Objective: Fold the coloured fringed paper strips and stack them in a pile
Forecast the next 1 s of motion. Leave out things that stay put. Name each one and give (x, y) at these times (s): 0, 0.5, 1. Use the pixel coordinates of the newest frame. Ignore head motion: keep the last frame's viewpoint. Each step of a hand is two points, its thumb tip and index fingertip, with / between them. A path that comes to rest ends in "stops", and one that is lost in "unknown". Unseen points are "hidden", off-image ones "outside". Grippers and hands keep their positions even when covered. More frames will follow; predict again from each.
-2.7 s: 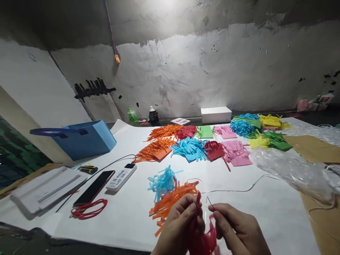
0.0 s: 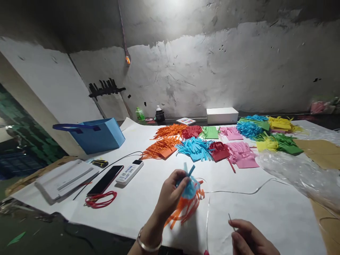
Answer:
blue fringed paper tassel: (189, 186) (208, 247) (210, 246)
left hand: (188, 176)/(187, 177) (209, 222)/(207, 220) (209, 231)/(209, 228)

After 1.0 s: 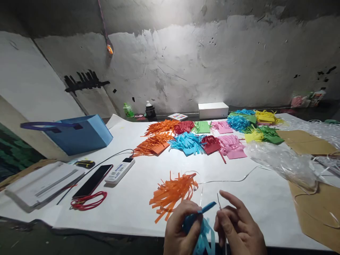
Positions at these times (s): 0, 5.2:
blue fringed paper tassel: (201, 230) (207, 244)
orange fringed paper tassel: (172, 193) (197, 245)
left hand: (201, 217)/(201, 214) (200, 223)/(202, 244)

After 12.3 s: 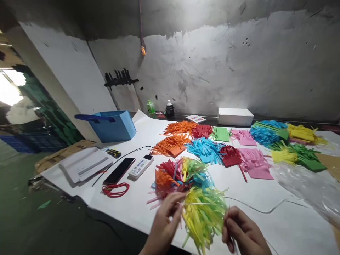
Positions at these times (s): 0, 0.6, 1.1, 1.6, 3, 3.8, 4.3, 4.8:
red fringed paper tassel: (169, 172) (169, 172) (169, 172) (169, 172) (194, 179) (198, 201) stops
orange fringed paper tassel: (163, 183) (163, 183) (163, 183) (163, 183) (194, 199) (220, 231) stops
green and yellow tassel bunch: (202, 209) (213, 219) (213, 219) (213, 219) (222, 220) (236, 221) stops
thin white ribbon: (250, 208) (256, 207) (249, 207) (254, 209) (250, 192) (279, 243) (248, 197) (258, 208)
metal needle: (229, 211) (234, 201) (257, 179) (268, 185) hidden (290, 221) hidden hidden
left hand: (186, 210)/(189, 198) (230, 218)/(230, 222) (248, 185)/(244, 190) (255, 182)/(249, 186) (183, 150)/(179, 152) (259, 195)/(259, 192) (212, 209)/(204, 217) (165, 177)/(161, 178)
right hand: (226, 215)/(222, 221) (230, 204)/(229, 211) (256, 181)/(252, 181) (275, 191)/(270, 194) outside (297, 217)/(290, 215) (284, 188)/(279, 193) (327, 177)/(321, 184)

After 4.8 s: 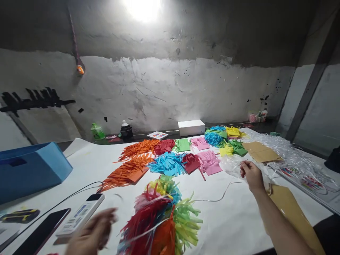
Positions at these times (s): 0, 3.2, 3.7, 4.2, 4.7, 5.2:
red fringed paper tassel: (142, 220) hidden hidden (216, 206) (191, 158) (153, 189)
blue fringed paper tassel: hidden hidden hidden hidden (174, 162) (160, 190)
orange fringed paper tassel: (164, 237) hidden hidden (230, 217) (168, 165) (145, 217)
pink fringed paper tassel: hidden hidden hidden (202, 182) (207, 159) hidden
green and yellow tassel bunch: (184, 220) hidden hidden (248, 199) (211, 169) (187, 189)
thin white ribbon: (212, 200) hidden hidden (276, 199) (242, 156) (219, 189)

